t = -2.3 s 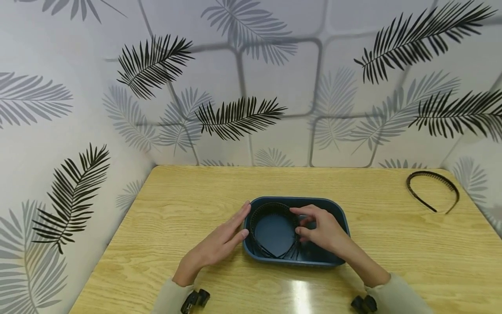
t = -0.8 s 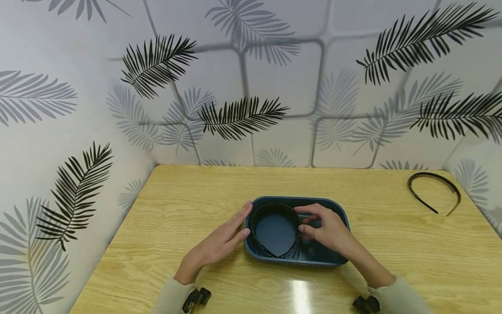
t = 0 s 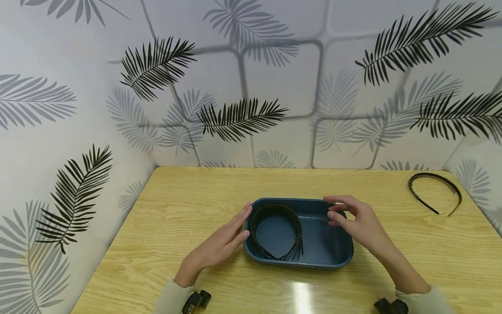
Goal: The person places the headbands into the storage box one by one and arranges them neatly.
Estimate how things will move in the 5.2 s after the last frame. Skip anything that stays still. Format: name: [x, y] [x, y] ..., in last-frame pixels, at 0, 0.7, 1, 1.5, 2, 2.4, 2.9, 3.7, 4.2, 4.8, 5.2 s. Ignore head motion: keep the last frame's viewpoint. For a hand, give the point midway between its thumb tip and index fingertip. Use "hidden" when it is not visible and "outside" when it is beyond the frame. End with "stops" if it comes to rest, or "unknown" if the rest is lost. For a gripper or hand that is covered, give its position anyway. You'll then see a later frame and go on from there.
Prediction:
right hand: [321, 202] [370, 183] [390, 178] [417, 175] [440, 179] [445, 187] [446, 194] [441, 198] [441, 197] [440, 195] [438, 193]

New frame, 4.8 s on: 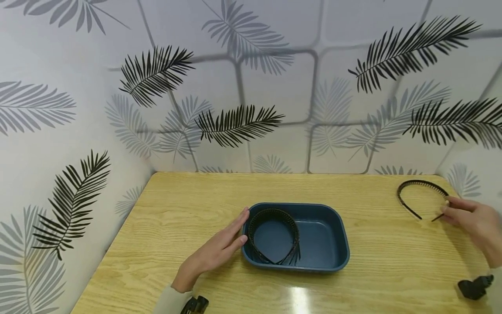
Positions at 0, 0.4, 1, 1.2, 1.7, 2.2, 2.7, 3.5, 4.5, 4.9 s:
black toothed headband: [423, 197] [422, 195] [414, 193] [410, 190] [402, 186] [393, 185] [382, 186] [358, 189] [324, 190] [309, 196]
right hand: [433, 198] [431, 196] [420, 192] [415, 190] [408, 187] [402, 186] [393, 188] [370, 189] [342, 190] [328, 194]

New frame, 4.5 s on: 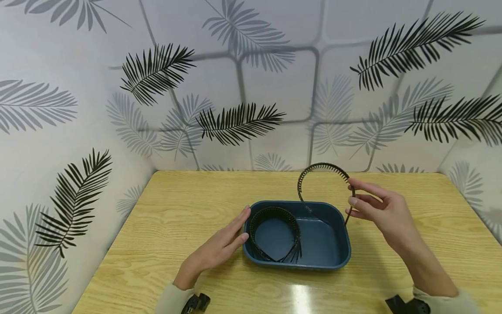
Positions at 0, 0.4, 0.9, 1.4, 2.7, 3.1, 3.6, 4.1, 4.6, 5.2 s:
black toothed headband: [326, 188] [311, 194] [292, 204] [283, 214] [274, 228] stops
right hand: [343, 188] [329, 192] [310, 200] [299, 207] [290, 217] [289, 219] [289, 220] [289, 221] [289, 220] [302, 214]

